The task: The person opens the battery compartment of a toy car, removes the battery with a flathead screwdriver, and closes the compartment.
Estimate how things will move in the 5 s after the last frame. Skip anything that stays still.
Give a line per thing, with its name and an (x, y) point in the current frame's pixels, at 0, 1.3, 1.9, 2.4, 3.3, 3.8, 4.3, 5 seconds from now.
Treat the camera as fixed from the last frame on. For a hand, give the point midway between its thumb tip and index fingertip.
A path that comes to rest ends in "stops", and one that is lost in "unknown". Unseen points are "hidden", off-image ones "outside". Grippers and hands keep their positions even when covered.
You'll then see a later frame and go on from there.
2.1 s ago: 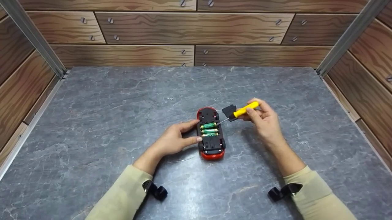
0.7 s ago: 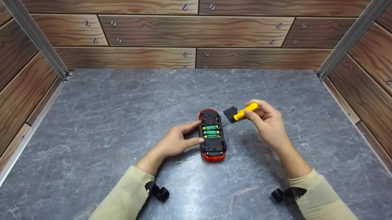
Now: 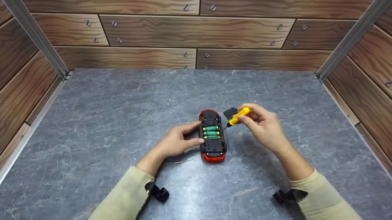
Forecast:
right hand: (242, 117) (241, 117) (243, 117) (245, 118) (245, 118) (245, 118) (248, 117) (250, 115)

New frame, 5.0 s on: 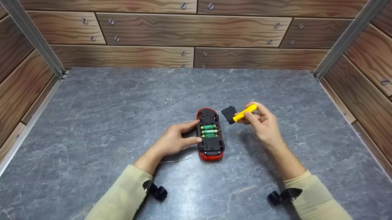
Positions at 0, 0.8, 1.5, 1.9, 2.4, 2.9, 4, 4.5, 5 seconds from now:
right hand: (248, 114) (248, 113) (249, 113) (250, 113) (250, 112) (251, 112) (248, 116) (242, 120) (240, 119)

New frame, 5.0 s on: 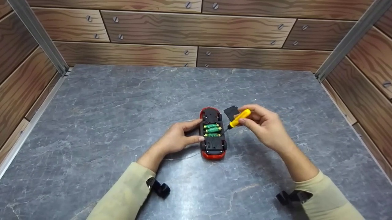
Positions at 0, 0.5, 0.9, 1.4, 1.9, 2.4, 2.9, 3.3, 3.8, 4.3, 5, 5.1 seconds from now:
yellow-handled screwdriver: (238, 120) (236, 120) (235, 120) (236, 120) (239, 121) (241, 122) (244, 122) stops
right hand: (243, 119) (241, 118) (241, 119) (242, 120) (246, 120) (249, 120) (252, 121) (253, 122) stops

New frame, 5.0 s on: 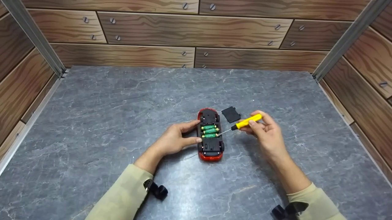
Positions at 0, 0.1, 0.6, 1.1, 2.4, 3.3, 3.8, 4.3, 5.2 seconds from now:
yellow-handled screwdriver: (243, 123) (243, 123) (246, 120) (253, 109) (255, 105) (253, 110) stops
right hand: (253, 121) (253, 121) (257, 119) (265, 111) (266, 111) (263, 115) (263, 116) (262, 115) (238, 114)

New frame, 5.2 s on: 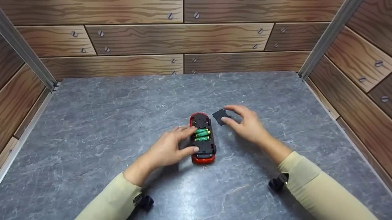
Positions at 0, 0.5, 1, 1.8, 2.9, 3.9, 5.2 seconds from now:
green AA battery: (202, 139) (202, 139) (202, 139) (199, 140) (194, 138) stops
left hand: (203, 140) (207, 156) (206, 162) (199, 159) (193, 144) (191, 142) (191, 141)
right hand: (228, 116) (214, 124) (211, 129) (217, 133) (225, 151) (225, 153) (209, 139)

